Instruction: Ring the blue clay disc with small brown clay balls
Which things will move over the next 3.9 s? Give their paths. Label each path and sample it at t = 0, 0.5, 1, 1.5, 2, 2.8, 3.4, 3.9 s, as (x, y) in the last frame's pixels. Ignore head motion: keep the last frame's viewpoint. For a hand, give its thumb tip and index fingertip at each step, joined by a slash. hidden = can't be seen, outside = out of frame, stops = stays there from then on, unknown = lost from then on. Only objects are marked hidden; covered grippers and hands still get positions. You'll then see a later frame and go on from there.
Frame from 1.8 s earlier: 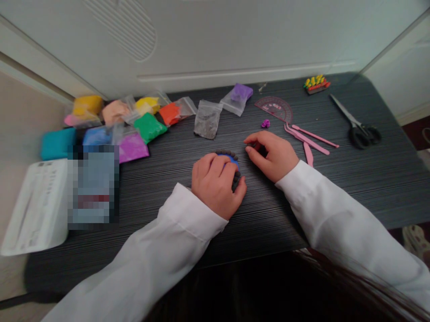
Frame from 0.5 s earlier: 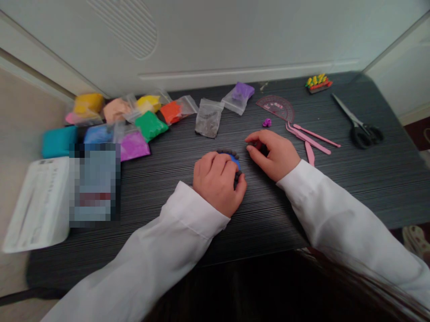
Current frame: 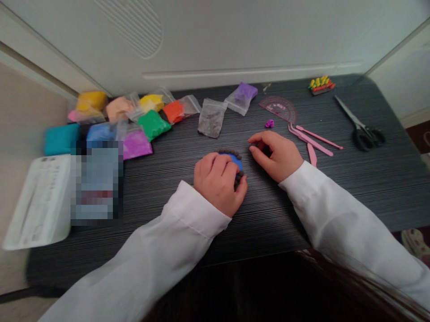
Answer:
left hand: (244, 178)/(238, 173) (244, 178)/(237, 173) (241, 181)/(237, 178) (242, 182)/(237, 178) (237, 186)/(234, 182) (236, 186)/(232, 183) (235, 184)/(232, 181) (210, 177)/(221, 167)

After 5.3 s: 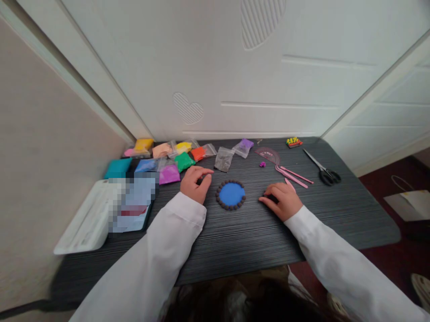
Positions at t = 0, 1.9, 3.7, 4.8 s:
left hand: (210, 175)/(213, 173) (193, 207)/(225, 147) (259, 213)/(266, 175) unknown

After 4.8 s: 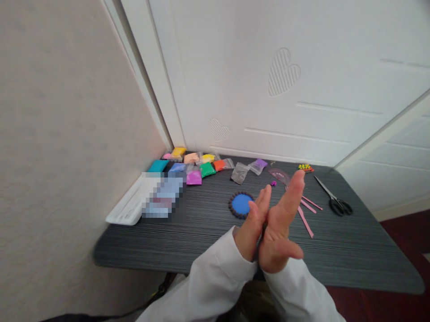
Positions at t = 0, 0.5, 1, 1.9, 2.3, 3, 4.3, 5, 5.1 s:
small brown clay ball: hidden hidden (241, 226) (261, 204) (261, 193) (268, 188) (270, 188) (255, 202) (255, 203)
right hand: (283, 221)/(310, 178) (280, 223)/(298, 174) (266, 217)/(268, 177) (263, 211)/(259, 203) (262, 196)/(261, 190) (269, 188)/(268, 186) (269, 189)/(270, 187) (260, 206)/(256, 202) (260, 206)/(254, 202)

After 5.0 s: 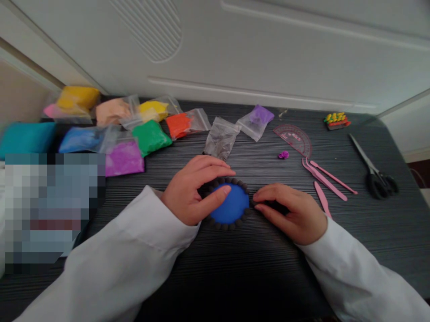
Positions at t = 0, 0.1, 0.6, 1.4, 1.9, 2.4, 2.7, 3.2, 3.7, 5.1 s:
small brown clay ball: (253, 202) (251, 204) (250, 205) (263, 199) (268, 195) (268, 194) (266, 196) (252, 203) stops
left hand: (227, 191)/(236, 176) (227, 191)/(236, 176) (226, 187)/(234, 174) (225, 186)/(232, 171) (223, 185)/(232, 172) (224, 185)/(232, 172) (225, 185)/(232, 172) (225, 185)/(232, 172) (225, 185)/(233, 173) (229, 194)/(236, 191)
right hand: (262, 209)/(254, 203) (261, 210)/(251, 204) (259, 209)/(249, 205) (265, 210)/(268, 199) (275, 196)/(268, 191) (272, 202)/(269, 186) (270, 202)/(264, 192) (261, 210)/(250, 203) (260, 211)/(249, 206) (260, 210)/(251, 207)

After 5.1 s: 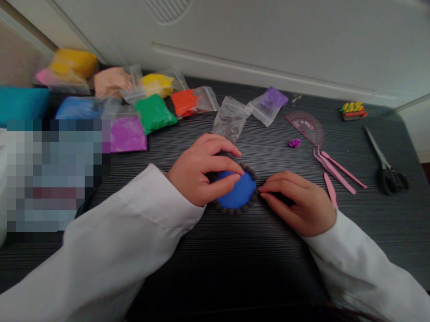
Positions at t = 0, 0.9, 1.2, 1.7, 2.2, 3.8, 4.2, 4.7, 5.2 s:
clear bag of brown clay: (230, 119) (230, 119) (230, 119) (230, 119) (232, 136) (230, 172) (231, 168) (229, 167) (224, 167)
left hand: (237, 178)/(244, 176) (246, 203)/(255, 195) (233, 176)/(244, 170) (224, 136)/(215, 126) (217, 133)/(209, 126) (225, 151)/(223, 154) (218, 144)/(215, 159) (223, 150)/(222, 152) (221, 151)/(220, 148)
right hand: (267, 197)/(258, 193) (265, 196)/(261, 194) (266, 197)/(260, 194) (275, 183)/(269, 184) (273, 136)/(267, 119) (259, 178)/(233, 175) (255, 176)/(229, 161) (252, 177)/(233, 149) (249, 187)/(216, 182)

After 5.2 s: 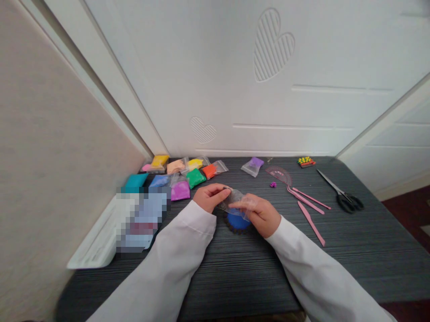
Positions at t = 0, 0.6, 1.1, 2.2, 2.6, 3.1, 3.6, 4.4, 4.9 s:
clear bag of brown clay: (233, 200) (234, 201) (238, 200) (239, 202) (234, 203) (234, 199) (223, 187) (231, 183) (234, 182)
left hand: (231, 190)/(230, 190) (231, 190)/(231, 192) (235, 196)/(233, 193) (238, 203)/(233, 197) (238, 203)/(231, 195) (240, 204)/(233, 198) (223, 191)/(218, 186) (230, 188)/(226, 172) (229, 185)/(230, 176)
right hand: (246, 208)/(230, 205) (246, 206)/(232, 192) (244, 203)/(237, 193) (241, 206)/(237, 202) (241, 208)/(235, 206) (241, 207)/(234, 207) (263, 187)/(256, 188) (263, 184)/(261, 178) (260, 185)/(263, 182)

